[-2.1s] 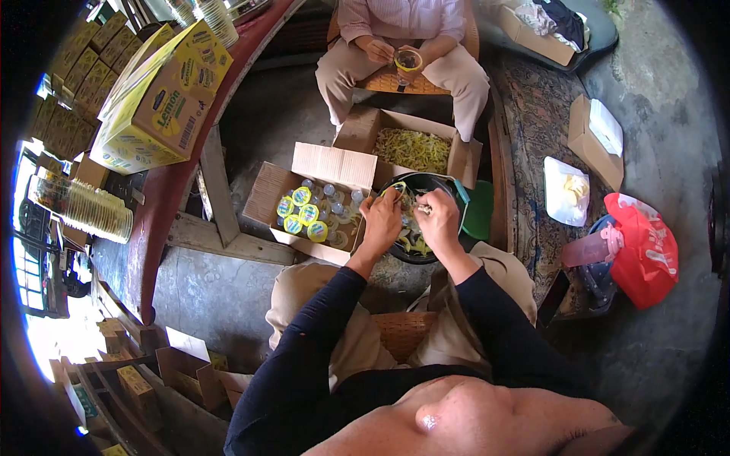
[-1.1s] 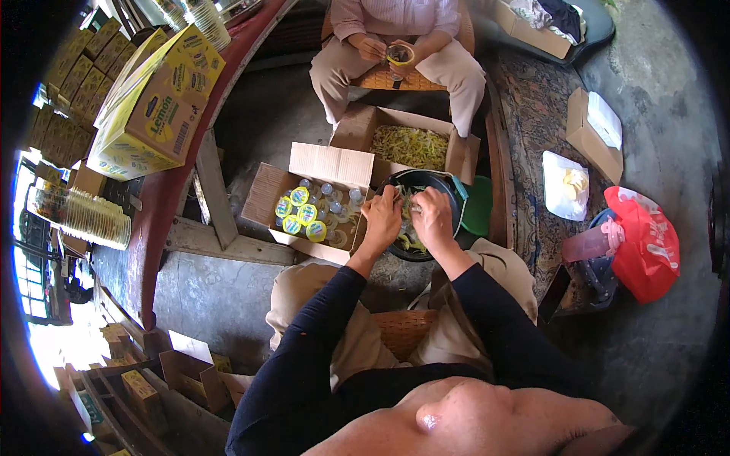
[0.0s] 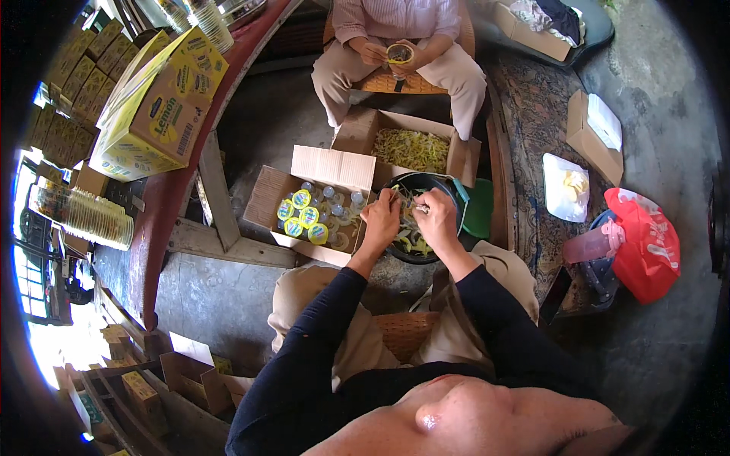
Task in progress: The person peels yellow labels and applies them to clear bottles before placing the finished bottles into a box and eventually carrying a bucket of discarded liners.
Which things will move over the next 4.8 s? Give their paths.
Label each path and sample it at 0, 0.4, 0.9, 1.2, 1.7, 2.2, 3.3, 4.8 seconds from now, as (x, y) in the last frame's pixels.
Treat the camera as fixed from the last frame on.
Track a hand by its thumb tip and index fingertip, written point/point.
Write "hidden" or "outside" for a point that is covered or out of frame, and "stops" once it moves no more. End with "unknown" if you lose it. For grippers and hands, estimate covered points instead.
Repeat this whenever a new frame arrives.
small knife: (419, 207) (425, 201) (419, 208) (420, 204) (429, 198) (421, 203) (425, 196) (427, 190)
left hand: (399, 199)/(395, 197) (406, 203)/(403, 202) (403, 204)/(402, 202) (404, 205)/(402, 202) (408, 203)/(407, 201) (408, 206)/(407, 202) (401, 200)/(400, 194) (410, 204)/(409, 201)
right hand: (416, 209)/(419, 203) (420, 204)/(425, 198) (417, 209)/(420, 203) (418, 207)/(422, 202) (424, 201)/(428, 197) (420, 203)/(424, 198) (427, 200)/(428, 196) (426, 197)/(430, 194)

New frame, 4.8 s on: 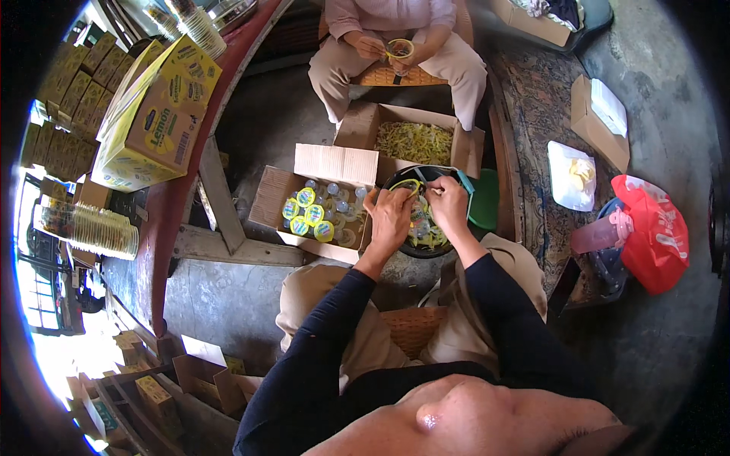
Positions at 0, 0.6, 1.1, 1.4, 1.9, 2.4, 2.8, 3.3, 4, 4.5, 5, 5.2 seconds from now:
clear plastic cup with yellow rim: (409, 197) (406, 201) (409, 200) (412, 186) (419, 198) (409, 175) (405, 167) (394, 173) (381, 172) (278, 190) (36, 273) hidden
small knife: (428, 185) (417, 199) (423, 198) (438, 190) (433, 180) (449, 173) (436, 181) (430, 183) (424, 176) (432, 181) (416, 183) (413, 183)
left hand: (411, 200)/(410, 196) (405, 200)/(406, 197) (411, 205)/(411, 198) (405, 203)/(408, 195) (392, 191)/(392, 190) (386, 181)/(395, 187) (396, 185)/(396, 176) (408, 189)/(397, 181) (394, 188)/(376, 174) (306, 196)/(277, 179) (71, 223)/(56, 227) unknown
right hand: (427, 191)/(431, 188) (421, 202)/(422, 195) (426, 201)/(429, 195) (434, 190)/(436, 185) (436, 185)/(438, 180) (444, 177)/(448, 171) (430, 184)/(434, 179) (427, 188)/(430, 182) (430, 185)/(432, 179) (429, 185)/(433, 181) (426, 189)/(430, 185) (425, 190)/(429, 185)

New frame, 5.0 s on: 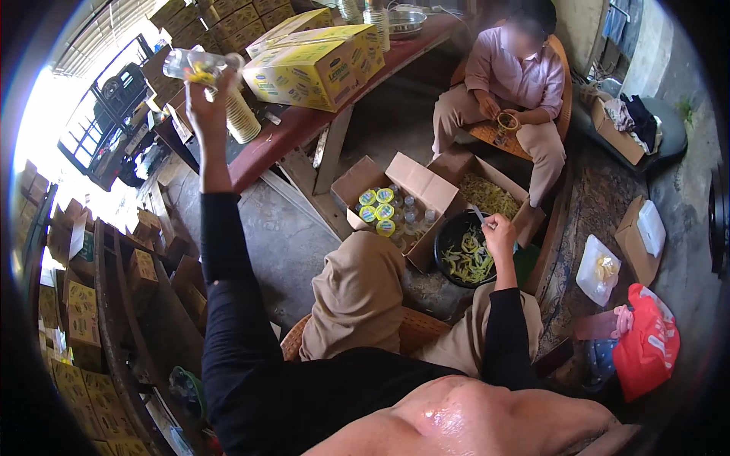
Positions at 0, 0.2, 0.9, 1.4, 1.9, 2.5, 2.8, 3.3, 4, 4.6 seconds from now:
clear plastic cup with yellow rim: (200, 67) (164, 44) (202, 64) (230, 79) (244, 56) stops
small knife: (480, 217) (478, 216) (477, 221) (479, 227) (456, 245) (473, 257) (475, 256) (486, 230) (498, 221) (490, 218)
clear plastic cup with yellow lid: hidden hidden hidden hidden hidden (404, 233) (409, 226) (431, 179) (483, 241) (470, 232)
left hand: (231, 75)/(210, 68) (194, 42)/(170, 47) (222, 73)/(204, 78) (249, 71)/(222, 64) (403, 216)/(405, 206) (404, 228)/(407, 223) (407, 219)/(408, 218) (409, 176)/(413, 172) (464, 245)/(479, 232) (462, 249)/(472, 229)
right hand: (485, 225)/(489, 223) (484, 226)/(488, 224) (482, 229)/(486, 226) (483, 234)/(486, 230) (475, 251)/(474, 249) (481, 261)/(480, 258) (482, 258)/(480, 256) (492, 236)/(492, 234) (500, 228)/(503, 227) (494, 227)/(498, 224)

